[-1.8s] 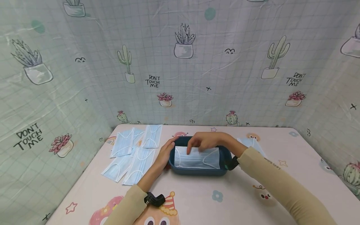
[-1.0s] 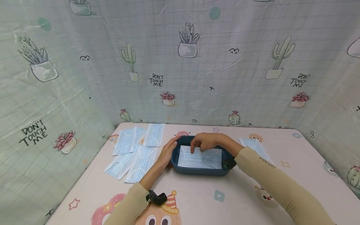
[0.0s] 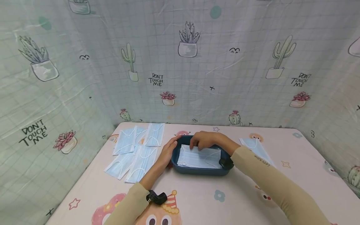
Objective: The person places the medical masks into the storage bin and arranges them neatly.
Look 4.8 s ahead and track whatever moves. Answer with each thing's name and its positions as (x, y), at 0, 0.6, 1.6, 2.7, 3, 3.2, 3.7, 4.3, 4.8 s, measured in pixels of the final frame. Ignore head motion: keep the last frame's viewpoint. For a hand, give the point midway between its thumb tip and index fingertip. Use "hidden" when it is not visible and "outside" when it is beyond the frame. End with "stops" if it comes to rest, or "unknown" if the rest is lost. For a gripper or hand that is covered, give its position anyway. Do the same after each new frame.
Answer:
right hand: (194, 150) (192, 150) (192, 149) (210, 135) (221, 135) (228, 135) (237, 136) (243, 135) (247, 135)

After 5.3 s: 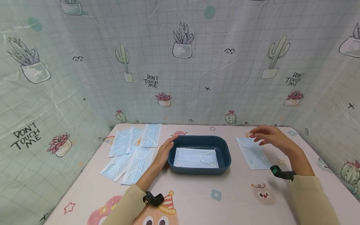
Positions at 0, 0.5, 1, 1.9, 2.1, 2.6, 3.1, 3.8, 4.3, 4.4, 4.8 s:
right hand: (252, 134) (258, 140) (261, 145) (262, 147) (262, 147) (262, 148) (262, 147) (260, 146) (259, 146) stops

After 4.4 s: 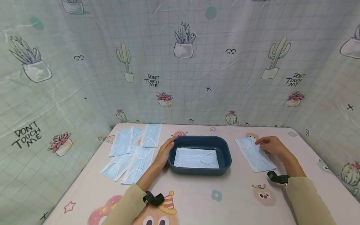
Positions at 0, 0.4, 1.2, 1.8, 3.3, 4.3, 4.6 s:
light blue medical mask: (255, 154) (255, 154) (255, 154) (255, 151) (251, 140) (234, 140) (224, 141)
right hand: (258, 146) (257, 146) (257, 146) (255, 145) (251, 133) (234, 131) (222, 131)

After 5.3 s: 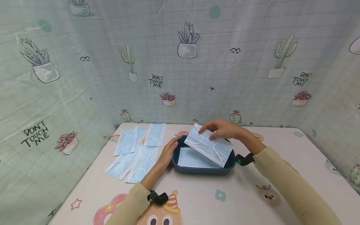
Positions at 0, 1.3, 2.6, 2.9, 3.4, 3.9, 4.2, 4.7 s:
light blue medical mask: (209, 146) (201, 158) stops
right hand: (203, 136) (193, 155) (196, 146) (201, 145) (214, 141) (229, 136) (234, 134) (225, 136)

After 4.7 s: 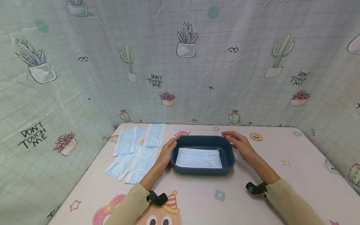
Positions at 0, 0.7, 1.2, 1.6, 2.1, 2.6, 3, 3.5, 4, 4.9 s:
left hand: (177, 139) (176, 137) (158, 127) (139, 125) (119, 130) (113, 143) (113, 147) (112, 147) (113, 145) (116, 145)
right hand: (224, 134) (215, 136) stops

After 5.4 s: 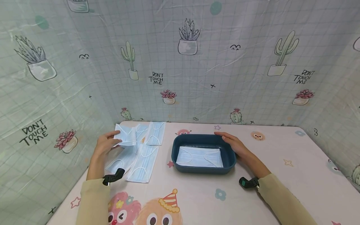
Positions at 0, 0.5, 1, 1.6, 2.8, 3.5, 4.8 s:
light blue medical mask: (126, 135) (132, 131) (139, 128) (146, 127) (160, 128) (169, 132) (202, 146)
left hand: (119, 137) (125, 131) (133, 129) (139, 127) (154, 128) (163, 131) (199, 141)

